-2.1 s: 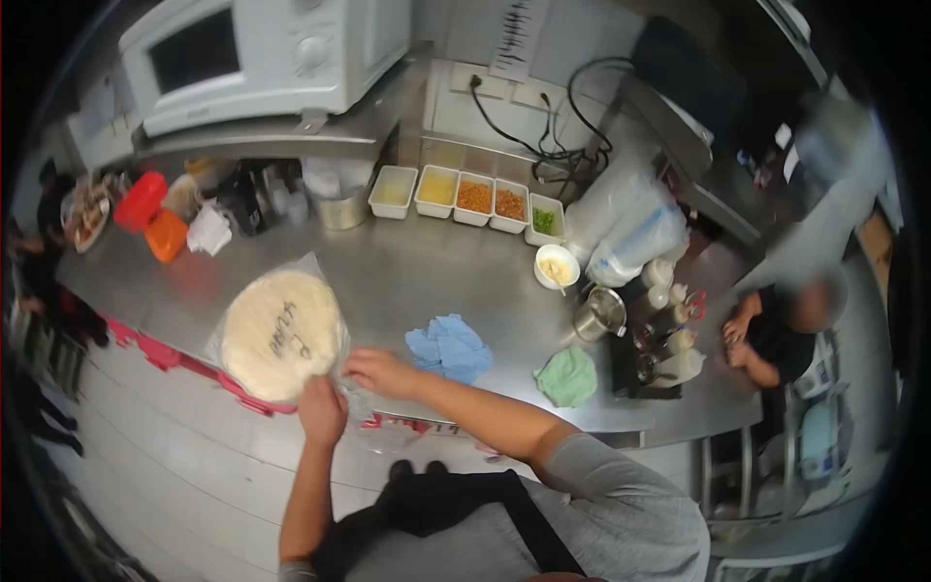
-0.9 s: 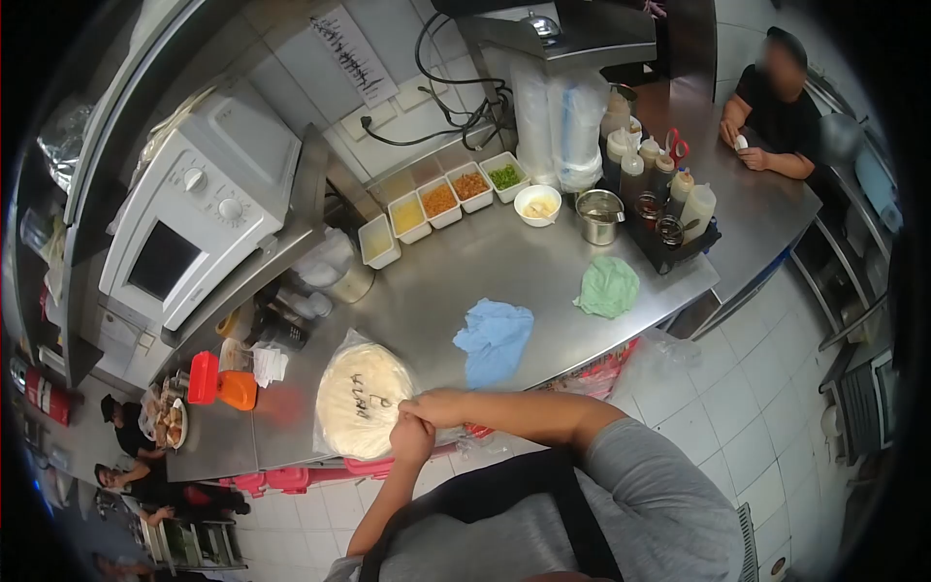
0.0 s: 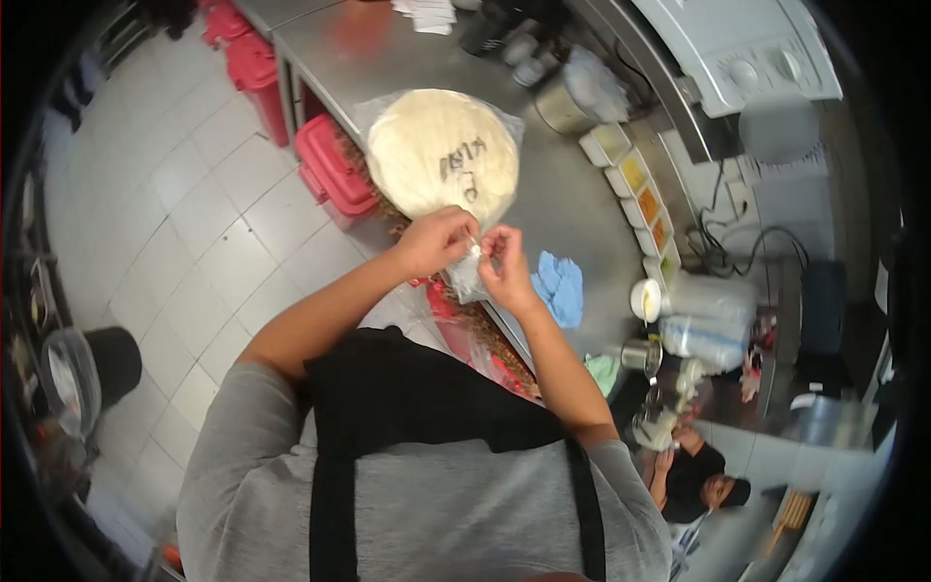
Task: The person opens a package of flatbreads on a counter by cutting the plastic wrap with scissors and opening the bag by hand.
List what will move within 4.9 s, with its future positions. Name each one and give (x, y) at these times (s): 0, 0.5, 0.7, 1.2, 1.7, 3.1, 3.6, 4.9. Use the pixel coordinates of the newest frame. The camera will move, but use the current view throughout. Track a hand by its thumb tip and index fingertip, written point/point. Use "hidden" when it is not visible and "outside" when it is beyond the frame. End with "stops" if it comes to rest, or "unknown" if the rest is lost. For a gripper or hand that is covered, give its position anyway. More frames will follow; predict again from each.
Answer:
clear plastic bag of flatbreads: (444, 156) (466, 167) (481, 174) (480, 168) (465, 167) (486, 170) (482, 169) (510, 183)
left hand: (467, 246)/(469, 234) (469, 256)/(471, 244) (469, 257)/(474, 247) (467, 254)/(474, 242) (462, 246)/(464, 239) (476, 245)/(472, 240) (466, 242)/(461, 239) (486, 232)/(485, 235)

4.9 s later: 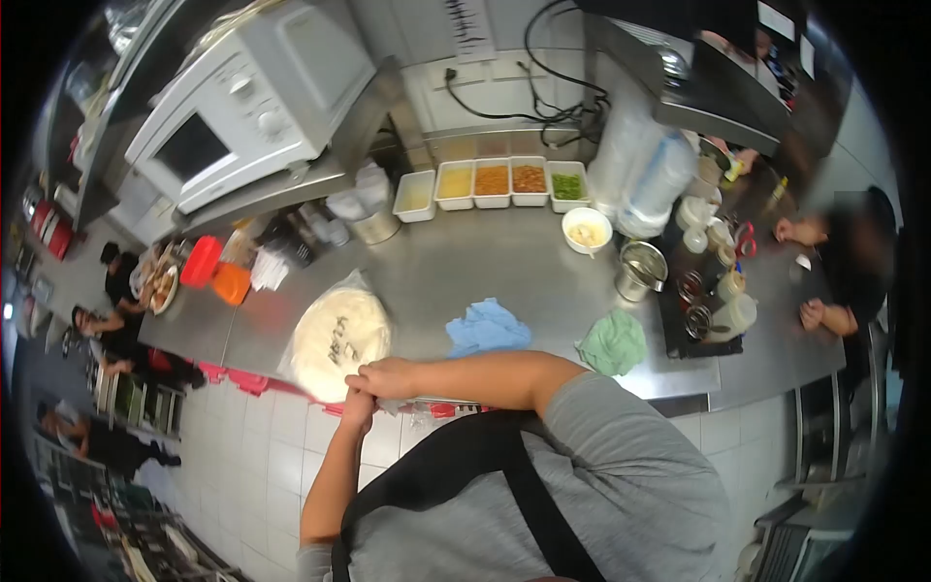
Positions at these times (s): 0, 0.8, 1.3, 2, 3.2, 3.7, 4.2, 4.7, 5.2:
clear plastic bag of flatbreads: (342, 342) (328, 348) (311, 364) (321, 355) (327, 351) (319, 358) (325, 357) stops
left hand: (373, 375)/(379, 373) (372, 379)/(376, 375) (364, 384)/(363, 383) (372, 387)/(372, 388) (378, 388)/(379, 386) stops
right hand: (366, 390)/(357, 382) (369, 382)/(359, 369) (358, 383)/(336, 371) (374, 383)/(352, 370) (372, 389)/(358, 369) (376, 393)/(358, 378) (380, 392)/(362, 381) (377, 396)/(364, 382) (381, 397)/(370, 386)

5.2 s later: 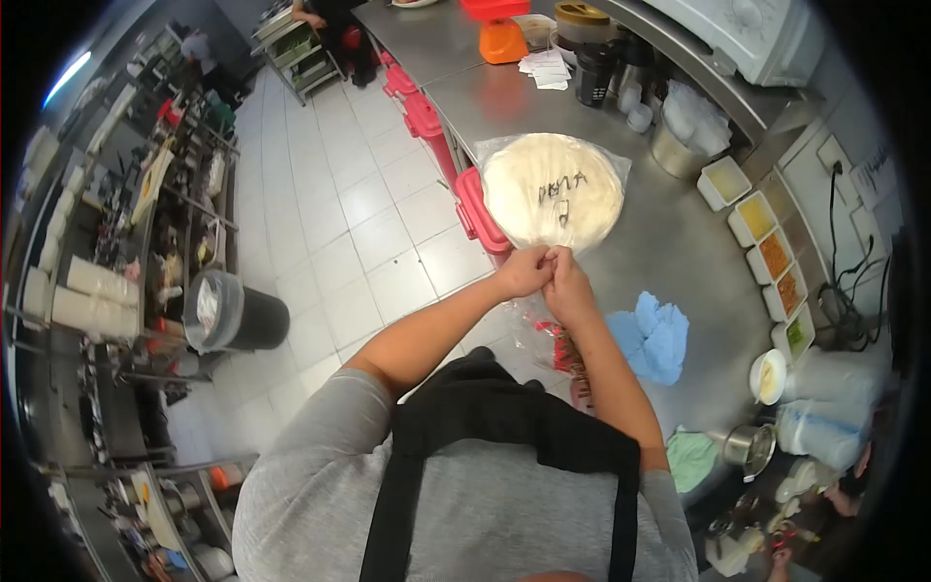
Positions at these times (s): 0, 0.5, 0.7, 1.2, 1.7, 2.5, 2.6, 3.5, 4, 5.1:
left hand: (550, 268)/(550, 262) (546, 271)/(546, 265) (547, 280)/(550, 271) (548, 279)/(547, 275) (549, 278)/(548, 272) (554, 277)/(552, 265) (552, 279)/(550, 267) (549, 273)/(548, 266) (553, 273)/(552, 260) (542, 233)/(545, 230)
right hand: (548, 276)/(552, 258) (557, 282)/(561, 258) (560, 278)/(563, 255) (560, 287)/(568, 275) (560, 282)/(567, 277) (561, 283)/(566, 279) (560, 284)/(565, 280) (564, 280)/(566, 270) (560, 277)/(564, 270) (556, 251)/(562, 238)

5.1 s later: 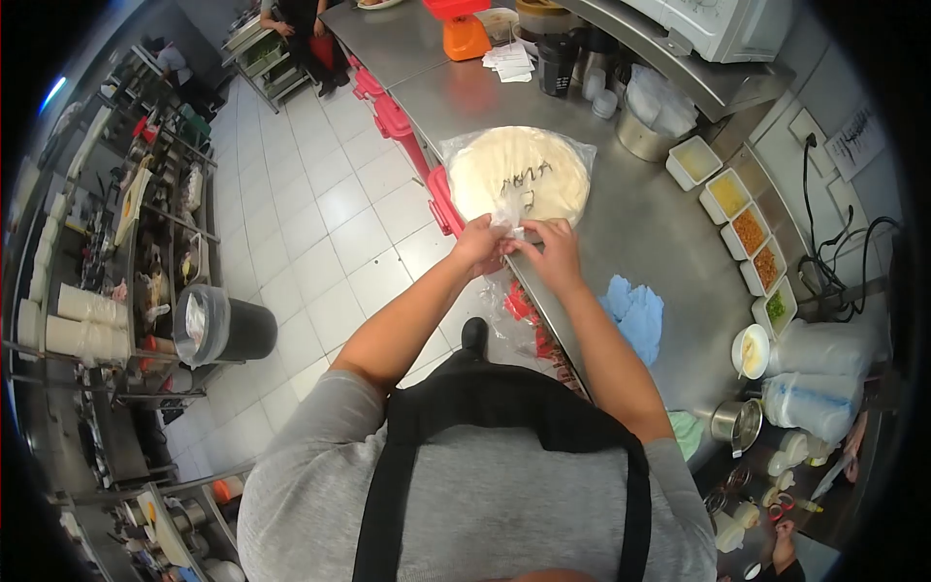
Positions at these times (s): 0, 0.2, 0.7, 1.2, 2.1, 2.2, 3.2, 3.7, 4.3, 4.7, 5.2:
left hand: (508, 225)/(511, 222) (490, 215)/(484, 193) (514, 235)/(514, 224) (518, 228)/(516, 222) (509, 235)/(508, 236) (510, 236)/(509, 237) (510, 214)/(507, 220) (514, 222)/(512, 211) (509, 220)/(513, 212) stops
right hand: (522, 242)/(526, 229) (520, 238)/(527, 232) (522, 240)/(525, 233) (530, 237)/(532, 227) (524, 238)/(529, 218) (523, 239)/(529, 218) (523, 224)/(527, 214) (525, 221)/(529, 220) (522, 223)/(525, 224) (519, 222)/(523, 226) (532, 223)/(537, 208)

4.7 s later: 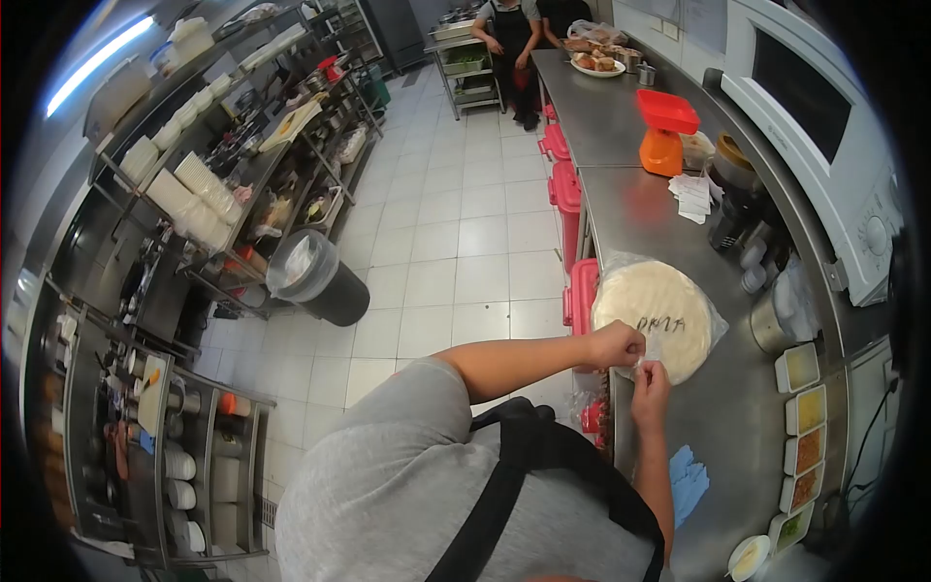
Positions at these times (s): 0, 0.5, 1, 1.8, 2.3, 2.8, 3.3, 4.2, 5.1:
left hand: (633, 360)/(635, 357) (635, 362)/(635, 358) (632, 362)/(627, 360) (622, 366)/(634, 358) (581, 414)/(601, 420) (617, 396)/(626, 384) (641, 374)/(650, 355) (635, 357)/(636, 357) (633, 363)/(636, 356)
right hand: (642, 368)/(643, 372) (652, 375)/(662, 365) (639, 370)/(652, 354) (645, 377)/(648, 371) (627, 409)/(638, 396) (633, 404)/(637, 392) (651, 367)/(669, 344) (649, 369)/(654, 364) (637, 361)/(639, 362)

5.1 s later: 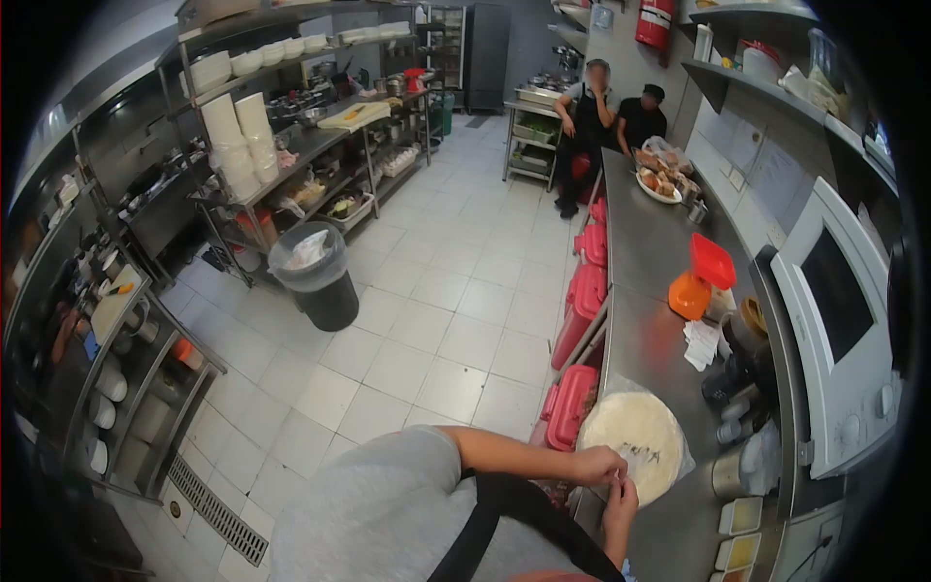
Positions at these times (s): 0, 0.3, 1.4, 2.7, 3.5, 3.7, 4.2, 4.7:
left hand: (611, 482)/(616, 477) (608, 477)/(616, 469) (607, 485)/(636, 491) (607, 477)/(614, 469) (607, 472)/(602, 471) (611, 469)/(607, 472) (612, 481)/(617, 472) (613, 469)/(611, 461)

